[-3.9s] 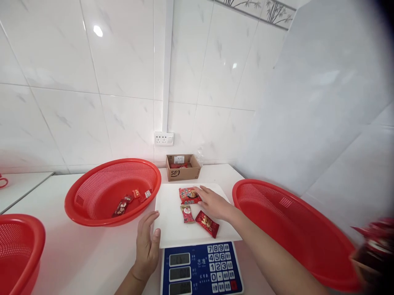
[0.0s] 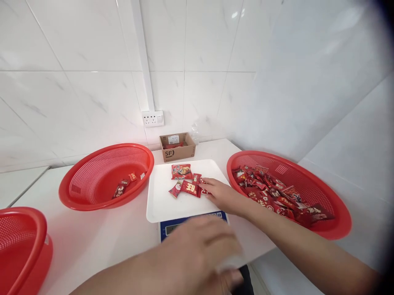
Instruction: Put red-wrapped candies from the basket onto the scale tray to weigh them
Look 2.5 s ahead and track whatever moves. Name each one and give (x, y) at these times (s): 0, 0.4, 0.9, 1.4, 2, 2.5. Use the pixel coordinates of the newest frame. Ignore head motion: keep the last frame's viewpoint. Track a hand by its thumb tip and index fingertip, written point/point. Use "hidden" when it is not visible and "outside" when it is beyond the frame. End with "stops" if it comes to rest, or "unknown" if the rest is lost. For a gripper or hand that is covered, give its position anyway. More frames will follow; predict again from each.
red candy with white lettering: (196, 179) (201, 184) (199, 187) (188, 180) (192, 182) (192, 182)
left hand: (239, 288)/(252, 266) (202, 216)/(197, 198) (197, 213)/(194, 203) (200, 216)/(197, 204) (199, 205)/(195, 185) (195, 204)/(194, 186)
right hand: (207, 195)/(197, 186) (205, 191)/(197, 179) (205, 190)/(199, 182) (197, 182)/(192, 180) (204, 185)/(196, 179) (201, 181)/(193, 178)

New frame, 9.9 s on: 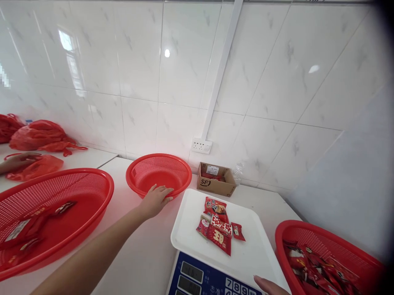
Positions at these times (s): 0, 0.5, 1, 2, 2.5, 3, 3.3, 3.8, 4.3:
dark red candy with gold character: (219, 238) (218, 237) (219, 235) (218, 237) (222, 236) (230, 247) (230, 247) (232, 248) (234, 248)
red candy with white lettering: (221, 225) (221, 225) (221, 225) (221, 225) (221, 221) (214, 221) (219, 224) (224, 227) (229, 230)
left hand: (171, 196)/(175, 192) (173, 222)/(178, 211) (169, 219)/(175, 212) (170, 219)/(176, 213) (171, 219)/(176, 214) (172, 219)/(177, 213) (172, 218)/(177, 212) (172, 218)/(176, 212) (170, 204)/(171, 195)

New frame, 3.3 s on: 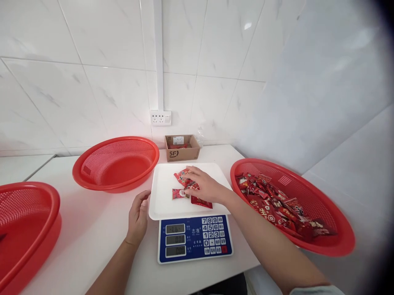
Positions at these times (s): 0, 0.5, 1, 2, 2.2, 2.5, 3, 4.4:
small pink-red candy with gold end: (179, 193) (180, 192) (182, 193) (188, 192) (188, 191) (173, 188) hidden (130, 186)
dark red candy with gold character: (201, 202) (202, 200) (203, 199) (204, 199) (203, 198) (208, 196) (208, 196) (104, 190)
red candy with white lettering: (190, 185) (194, 186) (198, 187) (198, 187) (198, 187) (198, 187) (198, 187) (187, 190)
left hand: (146, 200)/(150, 192) (145, 199)/(150, 192) (140, 187)/(139, 179) (188, 202)/(190, 193) (185, 195)/(188, 189) (171, 190)/(175, 186) (138, 171)/(135, 165) (196, 192)/(198, 182)
right hand: (186, 191)/(182, 177) (178, 197)/(176, 185) (209, 200)/(205, 182) (208, 202)/(203, 193) (207, 202)/(203, 191) (209, 198)/(203, 193) (208, 195)/(204, 190) (190, 193)/(187, 188)

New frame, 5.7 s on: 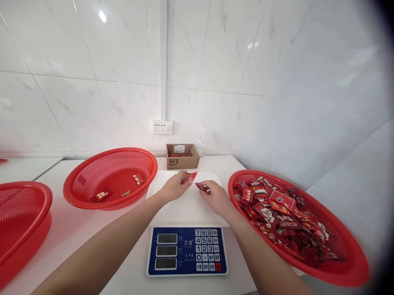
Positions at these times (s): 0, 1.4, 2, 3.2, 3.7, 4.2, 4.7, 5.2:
orange-red printed snack packet: (188, 177) (118, 174) stops
left hand: (195, 179)/(190, 174) (150, 181)/(148, 172) (167, 185)/(167, 176) (178, 213)/(184, 202) (177, 212)/(183, 203) (177, 206)/(179, 195) (171, 199)/(173, 190) (172, 199)/(174, 190)
right hand: (203, 189)/(198, 185) (272, 226)/(265, 210) (262, 214)/(254, 202) (194, 196)/(186, 186) (199, 196)/(193, 193) (231, 198)/(230, 191) (270, 218)/(273, 212) unknown

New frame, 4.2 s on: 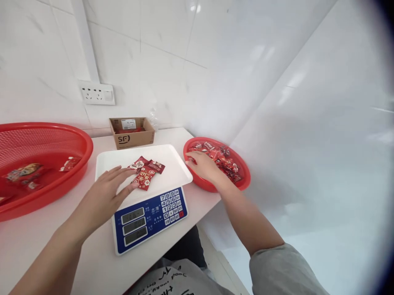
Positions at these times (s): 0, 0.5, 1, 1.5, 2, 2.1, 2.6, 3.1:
dark red rectangular candy packet: hidden hidden hidden hidden (194, 162) (195, 161) (160, 175) (154, 179)
tiny bright red candy: hidden hidden hidden hidden hidden (199, 159) (170, 170) (168, 160)
left hand: (136, 183)/(137, 173) (128, 178)/(128, 169) (130, 178)/(129, 169) (130, 180)/(131, 170) (131, 181)/(134, 171) (131, 182)/(133, 171) (134, 191)/(139, 177) (133, 191)/(137, 176)
right hand: (186, 162)/(185, 157) (211, 169)/(212, 165) unknown

